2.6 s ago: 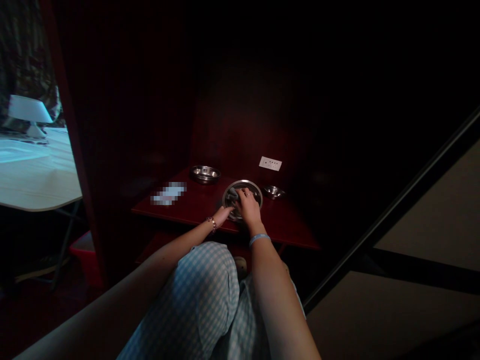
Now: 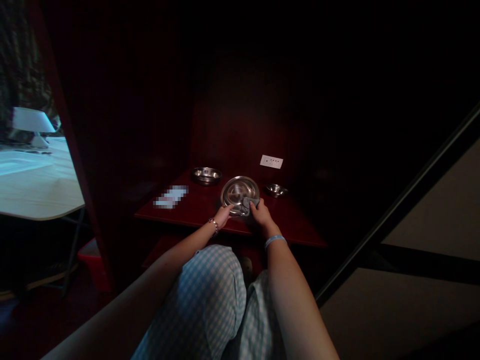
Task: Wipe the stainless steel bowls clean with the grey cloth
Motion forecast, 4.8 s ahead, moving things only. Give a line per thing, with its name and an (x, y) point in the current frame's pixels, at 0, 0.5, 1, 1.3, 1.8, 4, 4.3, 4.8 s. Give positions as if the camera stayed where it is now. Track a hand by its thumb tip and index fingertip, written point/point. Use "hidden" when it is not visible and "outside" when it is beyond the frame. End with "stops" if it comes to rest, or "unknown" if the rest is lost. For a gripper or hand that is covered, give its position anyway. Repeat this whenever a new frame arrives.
grey cloth: (250, 203) (251, 202) (256, 198) (256, 201) hidden (256, 198) stops

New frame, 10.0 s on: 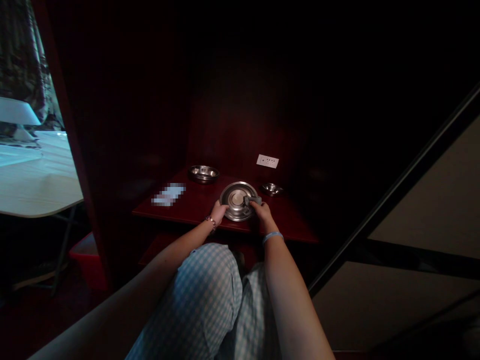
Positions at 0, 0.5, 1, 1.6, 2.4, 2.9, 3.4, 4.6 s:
large stainless steel bowl: (239, 201) (243, 197) (246, 194) (246, 198) (247, 200) (239, 195) (245, 200) (231, 205)
left hand: (230, 206)/(230, 199) (234, 200)/(232, 197) (238, 203)/(227, 189) (247, 220)/(246, 211) (237, 199)/(239, 207) (221, 188)/(233, 194) (230, 193)/(235, 203) (215, 194)/(220, 197)

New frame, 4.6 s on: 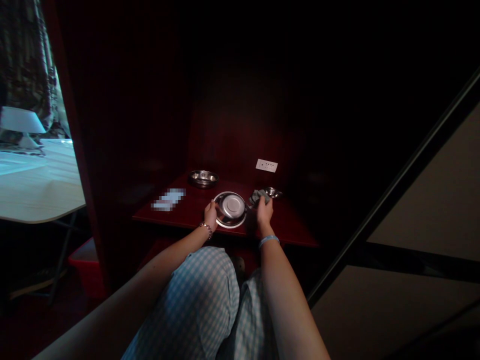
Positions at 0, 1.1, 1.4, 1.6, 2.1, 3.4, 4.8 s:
grey cloth: (257, 198) (222, 204) (238, 201) (242, 207) (241, 205) (222, 200) (246, 213)
right hand: (263, 196)/(261, 194) (218, 213)/(216, 198) (234, 202)/(237, 195) (241, 203)/(245, 203) (238, 204)/(243, 201) (223, 209)/(221, 197) (248, 205)/(249, 210)

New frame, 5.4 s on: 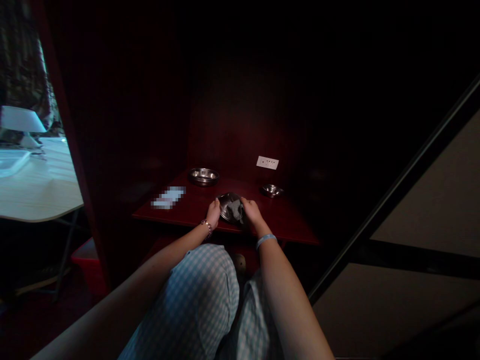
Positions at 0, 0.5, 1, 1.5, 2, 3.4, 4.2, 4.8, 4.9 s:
grey cloth: (235, 207) (237, 197) (247, 195) (234, 195) (232, 196) (242, 200) (248, 204) (243, 199) (243, 198)
right hand: (240, 196)/(241, 206) (246, 188)/(241, 199) (246, 197)/(246, 189) (236, 200)/(233, 192) (231, 202)/(231, 191) (241, 200)/(244, 194) (249, 200)/(247, 202) (244, 200)/(243, 193) (244, 200)/(242, 192)

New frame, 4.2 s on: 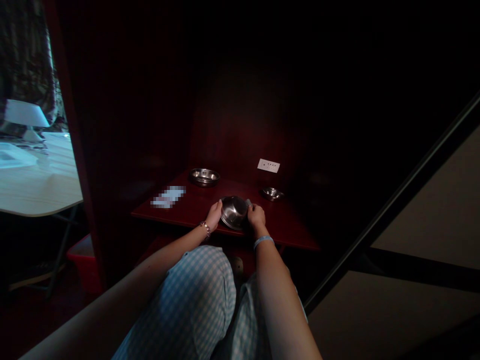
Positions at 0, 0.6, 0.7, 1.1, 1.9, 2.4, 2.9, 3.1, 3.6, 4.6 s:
grey cloth: (248, 207) (243, 201) (243, 200) (235, 198) (228, 191) (236, 196) (241, 200) (239, 201) (238, 202) (225, 202)
right hand: (249, 203)/(247, 205) (244, 203)/(243, 195) (244, 203)/(243, 194) (239, 203)/(234, 192) (232, 192)/(229, 185) (240, 190)/(240, 183) (243, 198)/(250, 189) (239, 199)/(246, 189) (235, 198)/(237, 192) (222, 200)/(219, 196)

